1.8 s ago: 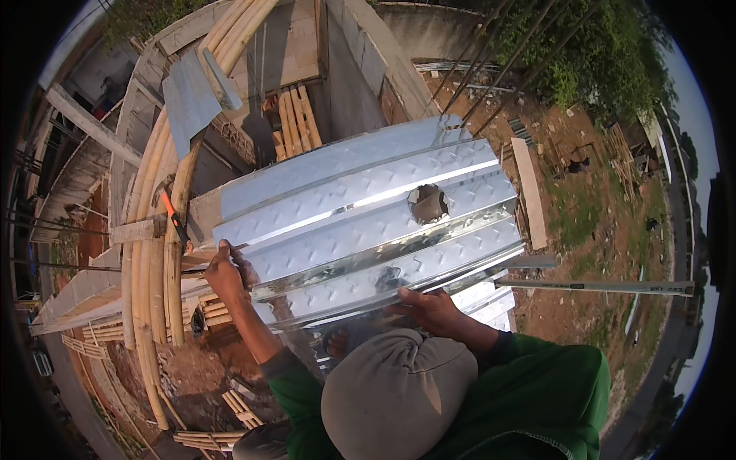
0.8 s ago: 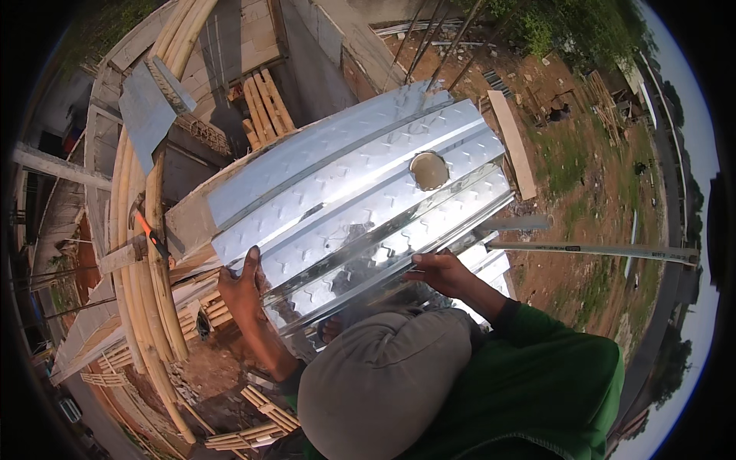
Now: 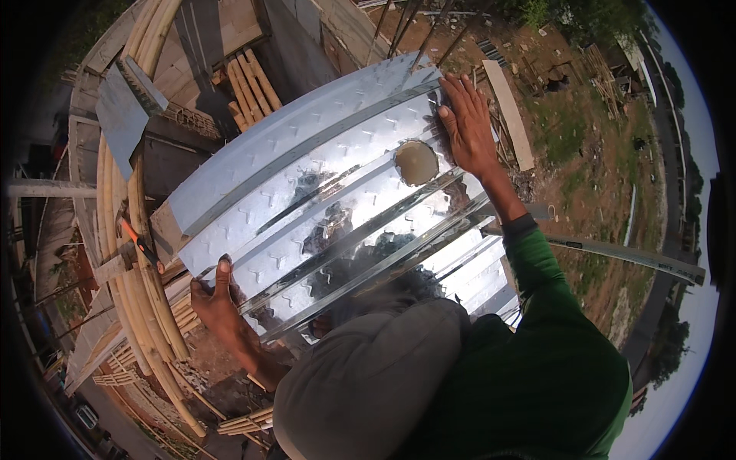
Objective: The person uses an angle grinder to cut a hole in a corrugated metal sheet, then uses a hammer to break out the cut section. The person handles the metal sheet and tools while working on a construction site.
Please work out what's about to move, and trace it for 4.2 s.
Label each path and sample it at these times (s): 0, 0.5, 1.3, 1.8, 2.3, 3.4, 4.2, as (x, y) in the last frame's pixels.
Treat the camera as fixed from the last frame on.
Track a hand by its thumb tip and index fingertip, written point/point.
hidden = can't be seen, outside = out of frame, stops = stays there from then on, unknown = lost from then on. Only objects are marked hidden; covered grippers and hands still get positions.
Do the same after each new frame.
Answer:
corrugated metal sheet with round hole: (342, 195) (353, 180) (356, 177) (350, 177) (322, 200) (257, 166) (317, 219)
orange-handled claw hammer: (133, 238) (133, 238) (133, 238) (133, 238) (133, 238) (141, 232) (129, 191)
left hand: (221, 260)/(212, 264) (196, 267)/(203, 287) (193, 269)/(206, 285) (196, 271)/(211, 283) (226, 261)/(212, 264) (249, 242)/(231, 244) (232, 243)/(223, 249)
right hand: (441, 108)/(445, 79) (436, 113)/(433, 91) (439, 115)/(432, 93) (442, 109)/(435, 92) (448, 104)/(438, 86) (151, 247)/(158, 238) (269, 261)/(255, 254)

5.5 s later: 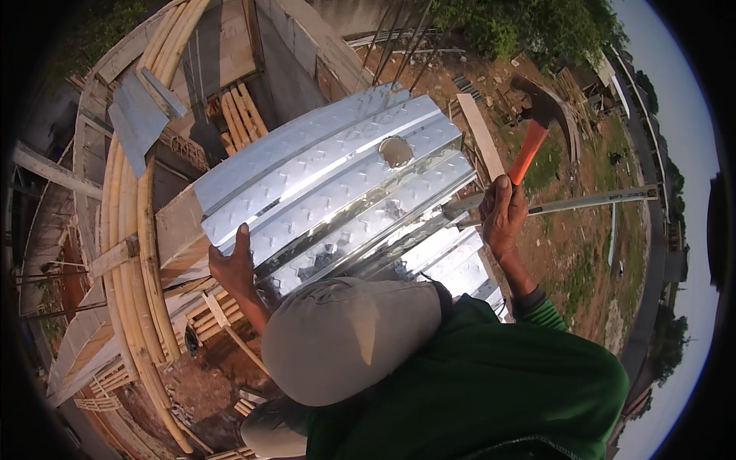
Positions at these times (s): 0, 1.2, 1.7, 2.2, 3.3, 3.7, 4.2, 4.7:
orange-handled claw hammer: (529, 147) (388, 183) (528, 134) (465, 144) (452, 138) (469, 127) (444, 170) (461, 149)
left hand: (242, 227)/(230, 234) (239, 226)/(233, 238) (232, 226)/(231, 232) (230, 226)/(232, 230) (227, 223)/(229, 229) (231, 226)/(235, 234) stops
right hand: (498, 181)/(485, 190) (406, 216)/(420, 219) (499, 167)/(480, 180) (466, 176)/(463, 195) (456, 171)/(455, 189) (461, 155)/(463, 172) (447, 189)/(452, 198) (455, 176)/(459, 183)

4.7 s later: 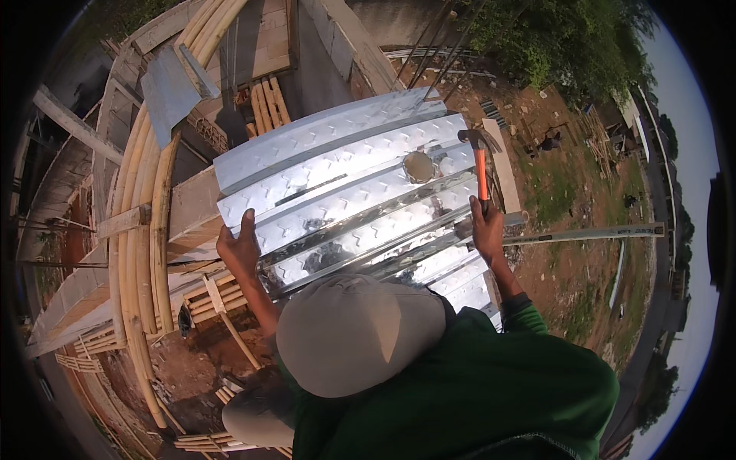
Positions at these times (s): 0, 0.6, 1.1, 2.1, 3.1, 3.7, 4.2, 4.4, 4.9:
corrugated metal sheet with round hole: (354, 190) (351, 188) (288, 181) (166, 237) (230, 229) (232, 229) (230, 238) stops
orange-handled claw hammer: (481, 170) (496, 117) (434, 42) (208, 401) (306, 310) (289, 184) (312, 149) (312, 146) (312, 153)
left hand: (248, 212)/(247, 224) (231, 217)/(241, 233) (192, 262)/(205, 256) (176, 229)/(203, 184) (196, 270)/(206, 278) (210, 281)/(210, 285) (253, 369)/(256, 368) (292, 402)/(294, 397) (419, 390)/(421, 384)
right hand: (472, 195)/(475, 204) (480, 136)/(478, 139) (420, 85)/(427, 90) (210, 307)/(183, 307) (322, 289)/(302, 278) (314, 204)/(317, 196) (326, 159)/(336, 151) (328, 158)/(336, 154) (258, 165)/(259, 153)

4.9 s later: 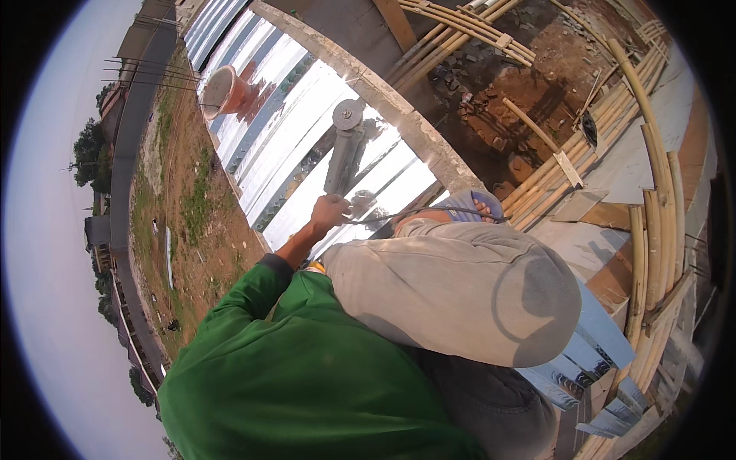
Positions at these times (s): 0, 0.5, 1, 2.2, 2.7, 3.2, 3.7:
corrugated metal sheet with round hole: (581, 351) (581, 351) (581, 351) (581, 351) (560, 342) stops
gray corded angle grinder: (343, 149) (416, 136) (527, 129) (505, 364) (505, 376) (503, 358) (507, 353)
left hand: (347, 199)/(346, 202) (371, 115)/(358, 99) (507, 158)/(518, 135) (451, 339)/(474, 333) (569, 286)/(558, 270) (562, 287)/(560, 265) (561, 289)/(560, 264)
right hand: (546, 375)/(546, 381) (491, 410)/(490, 419) (523, 342)/(531, 343) (493, 347)/(492, 350) (494, 361)/(498, 369) (494, 349)/(497, 362) (499, 344)/(503, 360)

